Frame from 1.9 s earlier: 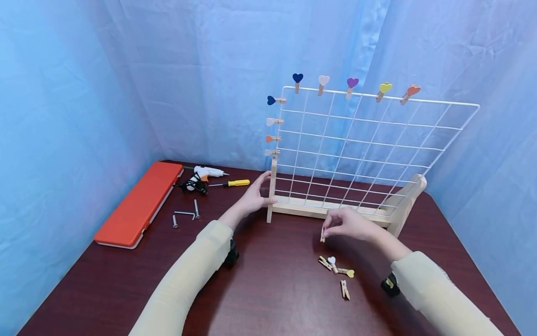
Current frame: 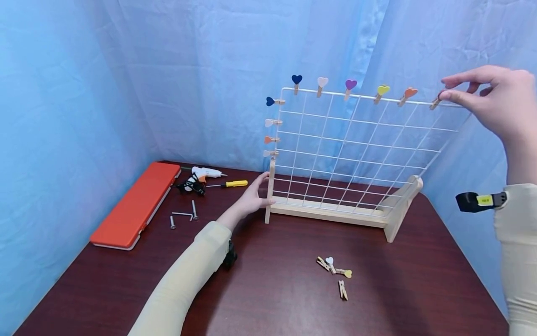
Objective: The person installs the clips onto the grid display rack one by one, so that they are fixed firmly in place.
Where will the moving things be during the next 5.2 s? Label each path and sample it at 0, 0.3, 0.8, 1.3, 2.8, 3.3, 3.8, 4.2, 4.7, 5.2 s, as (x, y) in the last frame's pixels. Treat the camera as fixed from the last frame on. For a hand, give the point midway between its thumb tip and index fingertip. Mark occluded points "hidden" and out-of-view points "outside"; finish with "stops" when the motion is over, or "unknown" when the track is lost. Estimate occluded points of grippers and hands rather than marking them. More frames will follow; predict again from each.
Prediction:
white heart clip: (331, 264) (331, 264) (331, 264) (330, 265) (468, 98) (465, 102) (465, 104) (469, 100) stops
right hand: (447, 90) (411, 125) (340, 218) (330, 260) (480, 86) (470, 92) (472, 88) (389, 150) (328, 226) (322, 257)

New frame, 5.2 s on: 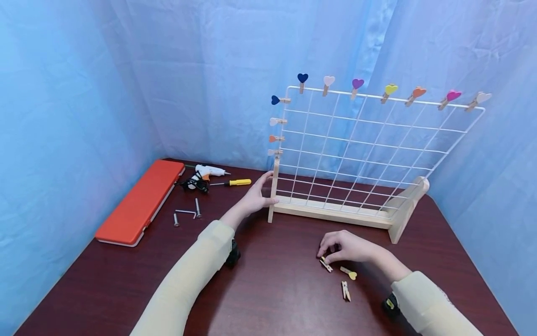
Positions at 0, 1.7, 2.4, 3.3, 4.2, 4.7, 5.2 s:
yellow heart clip: (326, 264) (487, 126) (480, 126) stops
yellow heart clip: (349, 273) (349, 273) (349, 273) (349, 273) (362, 247) (434, 188) (470, 163)
right hand: (325, 257) (506, 124) (495, 126) (350, 253) (365, 248) (442, 186) (482, 163)

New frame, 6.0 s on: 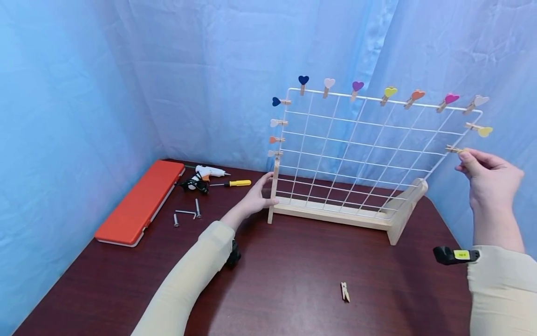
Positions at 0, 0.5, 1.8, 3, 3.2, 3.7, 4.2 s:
yellow heart clip: (345, 292) (345, 292) (346, 292) (403, 203) (427, 185) (456, 169) (448, 167)
right hand: (468, 151) (468, 151) (345, 291) (405, 205) (427, 186) (463, 170) (454, 169)

